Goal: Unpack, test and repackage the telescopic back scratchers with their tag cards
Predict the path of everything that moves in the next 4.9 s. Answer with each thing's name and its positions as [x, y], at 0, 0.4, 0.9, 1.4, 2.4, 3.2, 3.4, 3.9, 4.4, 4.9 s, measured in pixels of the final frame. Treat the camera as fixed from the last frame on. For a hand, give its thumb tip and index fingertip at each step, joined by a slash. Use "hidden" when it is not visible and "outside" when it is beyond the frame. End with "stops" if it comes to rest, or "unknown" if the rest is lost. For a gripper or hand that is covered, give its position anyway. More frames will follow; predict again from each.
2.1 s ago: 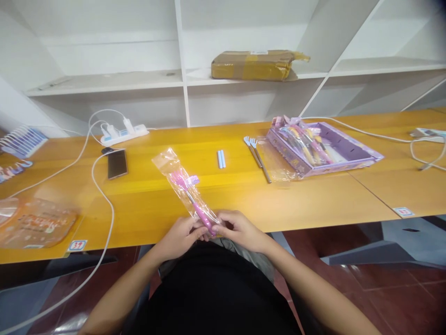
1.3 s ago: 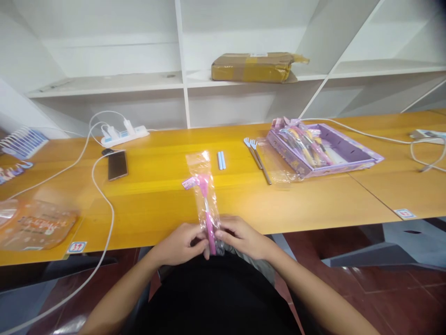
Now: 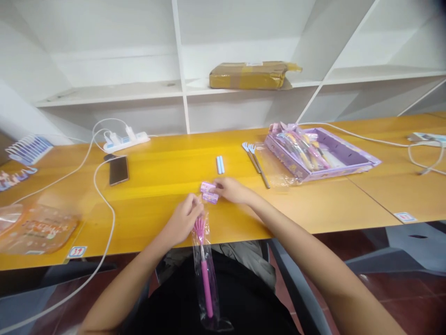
pink back scratcher in clear bag: [203, 261] [204, 260] [205, 260] [207, 261] [212, 245] [209, 247] stops
pink-purple tag card: [208, 188] [221, 183] [200, 217] [210, 224] [213, 200] [211, 199] [209, 197] stops
left hand: [204, 203]/[201, 210] [199, 198]/[198, 203] [193, 198]/[202, 208] [203, 202]/[208, 209] [208, 202]/[212, 196] stops
right hand: [211, 190]/[216, 193] [230, 186]/[227, 189] [214, 219]/[206, 217] [216, 226]/[217, 225] [219, 197]/[216, 193] [221, 196]/[214, 179] [220, 197]/[211, 182] [220, 200]/[208, 185] [220, 200]/[209, 185] [220, 198]/[211, 188]

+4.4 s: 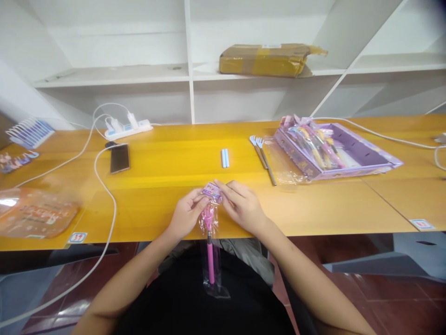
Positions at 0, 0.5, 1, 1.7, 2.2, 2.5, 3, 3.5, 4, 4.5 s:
right hand: [224, 196]/[214, 179] [224, 194]/[215, 182] [224, 197]/[215, 191] [222, 194]/[220, 191] [223, 194]/[222, 193] [221, 197]/[219, 194] [222, 201]/[213, 197] [220, 204]/[211, 194] [221, 201]/[210, 190] [226, 190]/[212, 187]

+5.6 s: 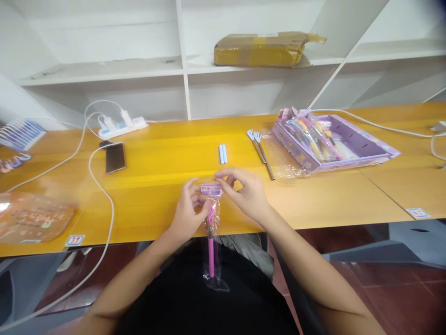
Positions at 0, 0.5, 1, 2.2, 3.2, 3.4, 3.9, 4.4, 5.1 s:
blue-claw telescopic back scratcher: [256, 146] [256, 146] [256, 146] [256, 146] [249, 140] [230, 139] [235, 143] [236, 188] [249, 196]
light blue handle sleeve: [225, 154] [225, 154] [225, 154] [225, 154] [225, 154] [225, 154] [233, 149] [217, 201] [215, 204]
left hand: [210, 201]/[200, 179] [204, 194]/[205, 196] [203, 195]/[206, 198] [191, 193]/[197, 190] [202, 201]/[207, 197] [202, 202]/[207, 198] [205, 204]/[208, 198] [212, 208]/[219, 201] [213, 208]/[221, 200]
right hand: [219, 181]/[215, 179] [215, 206]/[209, 207] [213, 198]/[215, 200] unknown

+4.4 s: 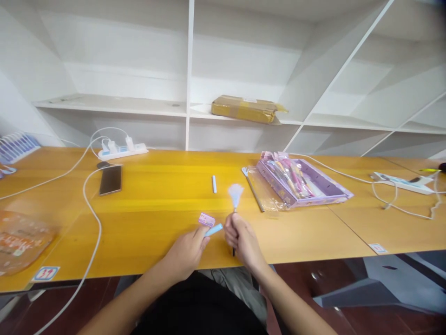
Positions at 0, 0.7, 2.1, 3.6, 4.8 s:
blue-claw telescopic back scratcher: [235, 218] [245, 225] [239, 229] [221, 231] [237, 233]
light blue handle sleeve: [213, 230] [212, 233] [207, 238] [208, 236] [149, 236]
left hand: [209, 238]/[215, 230] [210, 238]/[217, 229] [210, 242]/[212, 239] [207, 237]/[208, 241] [154, 235]/[149, 237]
right hand: [231, 216]/[227, 228] [248, 214]/[242, 223] [245, 218]/[234, 225] [234, 221]/[230, 218] unknown

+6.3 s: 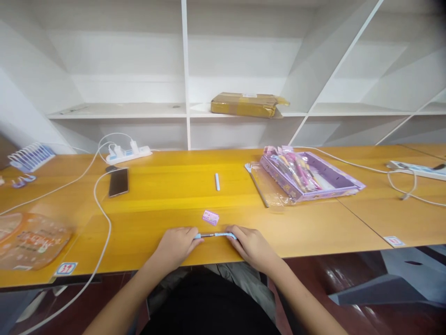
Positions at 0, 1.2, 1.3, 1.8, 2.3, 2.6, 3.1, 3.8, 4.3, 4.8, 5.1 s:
blue-claw telescopic back scratcher: [210, 235] [241, 230] [243, 229] [248, 229] [209, 225] [207, 229] [206, 231] [234, 216] [237, 216] [208, 214] [208, 218]
light blue handle sleeve: [195, 236] [139, 236] [145, 236] [160, 236] [198, 230] [195, 232] [194, 232] [142, 221] [156, 221] [198, 218] [198, 223]
left hand: [200, 238]/[193, 240] [144, 237]/[135, 240] [147, 239]/[140, 240] [157, 239]/[161, 234] [192, 234]/[193, 236] [194, 233]/[191, 238] [196, 235]/[190, 238] [142, 221]/[136, 227] [156, 223]/[157, 222] [194, 222]/[195, 223] [195, 225]/[195, 228]
right hand: [229, 235]/[226, 233] [355, 224]/[355, 236] [356, 226]/[357, 241] [352, 226]/[344, 226] [244, 223]/[240, 221] [228, 227]/[230, 234] [226, 228]/[229, 236] [325, 209]/[323, 216] [320, 209]/[319, 213] [224, 211]/[226, 199] [266, 196]/[265, 196]

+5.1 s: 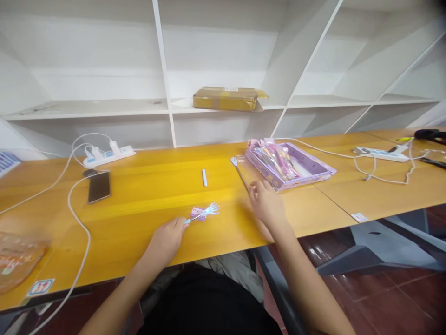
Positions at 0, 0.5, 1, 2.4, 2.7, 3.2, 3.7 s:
blue-claw telescopic back scratcher: [196, 217] [196, 219] [198, 214] [205, 224] [206, 222] [205, 224] [200, 225]
light blue handle sleeve: [186, 222] [187, 224] [191, 225] [214, 227] [215, 225] [214, 227] [214, 228]
clear plastic packaging bag: [252, 177] [254, 180] [232, 192] [146, 216] [149, 217] stops
left hand: [183, 225]/[184, 228] [186, 226]/[186, 228] [194, 234]/[203, 234] [165, 212]/[164, 210] [170, 214]/[167, 211] [175, 216]/[173, 214] [180, 218]/[178, 215]
right hand: [250, 189]/[250, 190] [265, 193]/[266, 188] [242, 213]/[238, 198] [209, 229]/[202, 227] [209, 226]/[203, 223] [208, 229]/[202, 226] [206, 230]/[204, 225]

